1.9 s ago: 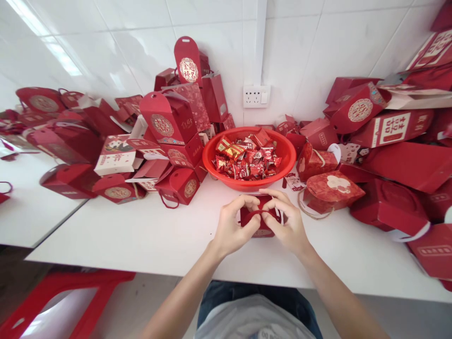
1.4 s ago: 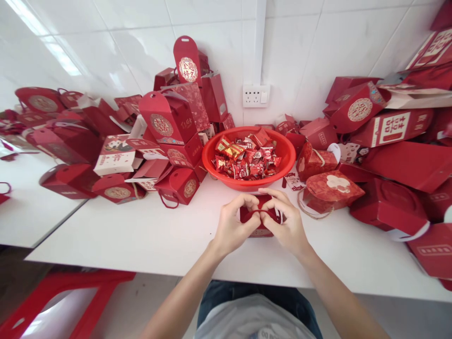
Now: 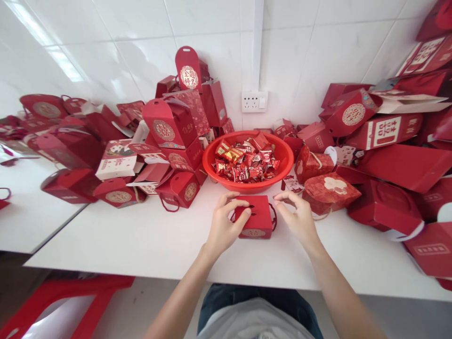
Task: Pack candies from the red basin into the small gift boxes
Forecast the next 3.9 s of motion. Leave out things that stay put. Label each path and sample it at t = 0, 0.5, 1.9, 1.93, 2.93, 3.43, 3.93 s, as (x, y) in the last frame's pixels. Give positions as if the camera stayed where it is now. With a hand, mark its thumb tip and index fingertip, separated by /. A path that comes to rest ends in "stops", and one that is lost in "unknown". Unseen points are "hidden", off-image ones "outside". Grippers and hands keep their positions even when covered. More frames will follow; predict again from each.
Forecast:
small red gift box with gold emblem and cord handles: (254, 218) (250, 217) (253, 219) (253, 219) (253, 219) (256, 225) (226, 230)
left hand: (246, 208)/(248, 206) (244, 208)/(246, 204) (240, 205)/(241, 193) (241, 204)/(242, 192) (260, 192)/(248, 183) (260, 197)/(256, 187) (224, 193)/(215, 183)
right hand: (276, 201)/(275, 202) (278, 206)/(280, 200) (278, 198)/(274, 191) (281, 196)/(278, 189) (264, 192)/(257, 177) (264, 197)/(255, 191) (283, 202)/(280, 201)

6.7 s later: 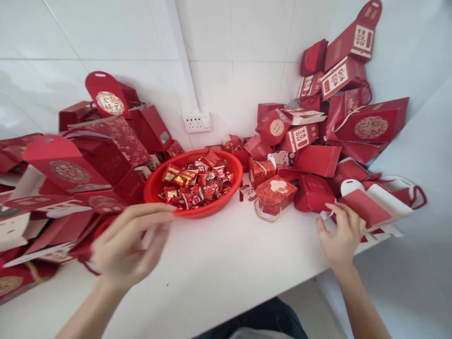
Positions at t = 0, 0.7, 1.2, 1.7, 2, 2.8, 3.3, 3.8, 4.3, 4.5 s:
red gift box with white interior and open flaps: (315, 195) (312, 211) (227, 236) (217, 243) (219, 247) (208, 254) (204, 249) stops
left hand: (177, 220)/(186, 223) (240, 235)/(249, 232) (228, 241)/(227, 217) (193, 220)/(205, 216) (210, 228)/(209, 224) (184, 271)/(190, 224) (180, 263)/(182, 228) (180, 262)/(180, 225) (171, 247)/(176, 227) (164, 219)/(168, 216)
right hand: (320, 214)/(321, 206) (328, 189)/(326, 188) (234, 204)/(234, 206) (226, 210)/(222, 209) (226, 213)/(220, 213) (224, 245)/(215, 211) (220, 256)/(211, 213) (221, 256)/(212, 215) (225, 223)/(219, 206) (225, 192)/(222, 190)

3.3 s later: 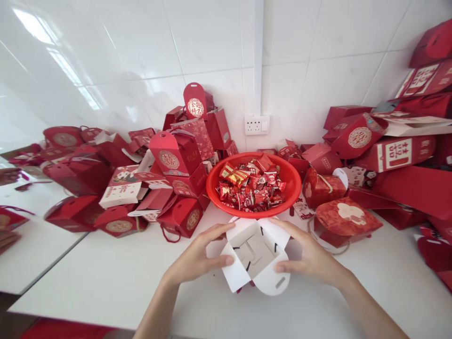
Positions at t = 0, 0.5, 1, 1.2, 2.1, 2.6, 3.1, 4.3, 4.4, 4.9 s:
left hand: (233, 259)/(237, 224) (233, 259)/(236, 222) (229, 241)/(234, 223) (227, 213)/(229, 210) (261, 209)/(267, 190) (261, 201)/(268, 192) (273, 168)/(269, 160) (261, 167)/(259, 165) (262, 167)/(262, 167) (270, 208)/(278, 195)
right hand: (274, 271)/(266, 218) (275, 271)/(266, 221) (284, 236)/(278, 215) (286, 202)/(282, 198) (275, 164)/(275, 164) (275, 164)/(275, 164) (270, 165)/(271, 165) (282, 157)/(281, 160) stops

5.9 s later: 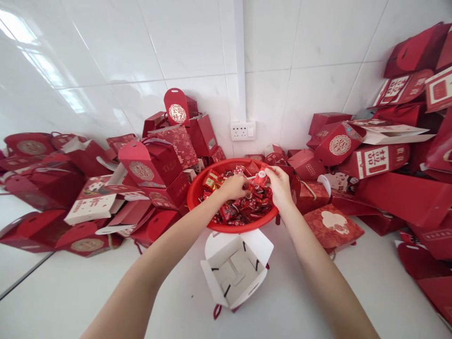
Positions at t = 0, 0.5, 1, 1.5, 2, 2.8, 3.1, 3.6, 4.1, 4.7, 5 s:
handful of red wrapped candies: (261, 178) (262, 177) (262, 178) (263, 177) (265, 176) (272, 174) (273, 174) (272, 175) (272, 175) (272, 174) (268, 174)
left hand: (248, 192)/(246, 192) (245, 183)/(242, 182) (250, 203)/(254, 201) (250, 207)/(255, 202) (243, 198)/(253, 196) (247, 186)/(252, 187) (254, 192)/(259, 189) (250, 194)/(251, 196) (252, 185)/(258, 185) (263, 191)/(265, 193) (257, 170)/(251, 173)
right hand: (264, 169)/(266, 170) (262, 171)/(265, 170) (261, 172)/(264, 171) (262, 172)/(265, 171) (264, 170)/(268, 169) (273, 167)/(278, 165) (274, 167)/(279, 166) (272, 169)/(277, 168) (272, 168)/(277, 168) (272, 167)/(277, 168) (267, 168)/(270, 169)

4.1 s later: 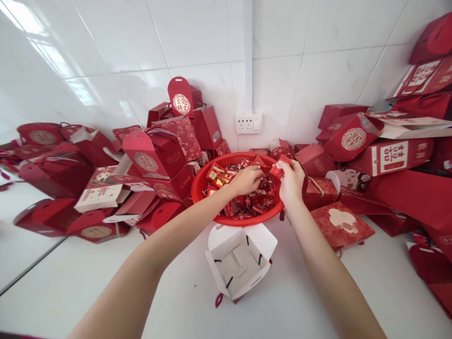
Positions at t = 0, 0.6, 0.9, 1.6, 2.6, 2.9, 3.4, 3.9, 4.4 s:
handful of red wrapped candies: (278, 169) (278, 169) (274, 168) (269, 171) (274, 171) stops
left hand: (256, 179)/(263, 180) (267, 186)/(269, 188) (263, 164)/(256, 167) (264, 161)/(258, 166) (240, 208)/(241, 201) (258, 178)/(252, 165) (247, 221)/(245, 215) (244, 218)/(244, 220) (245, 176)/(245, 182)
right hand: (279, 162)/(284, 162) (278, 161)/(283, 162) (273, 162)/(276, 163) (262, 162)/(263, 165) (270, 162)/(270, 165) stops

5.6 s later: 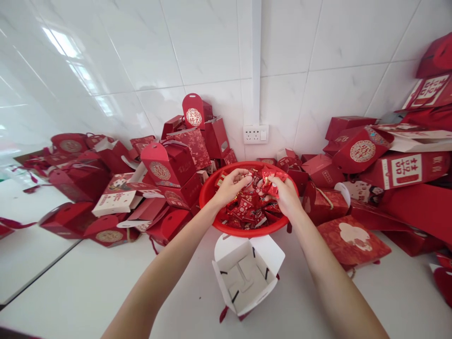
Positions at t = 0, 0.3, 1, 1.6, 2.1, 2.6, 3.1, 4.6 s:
left hand: (253, 178)/(249, 175) (262, 194)/(255, 177) (258, 188)/(257, 179) (223, 220)/(227, 213) (230, 232)/(234, 211) (229, 226)/(233, 215) (240, 193)/(240, 187) (258, 172)/(257, 170)
right hand: (265, 176)/(264, 178) (256, 180)/(259, 178) (258, 182)/(263, 181) (275, 174)/(278, 174) (272, 174)/(276, 176) (272, 175)/(276, 176) (272, 174)/(275, 176) (262, 176)/(262, 174)

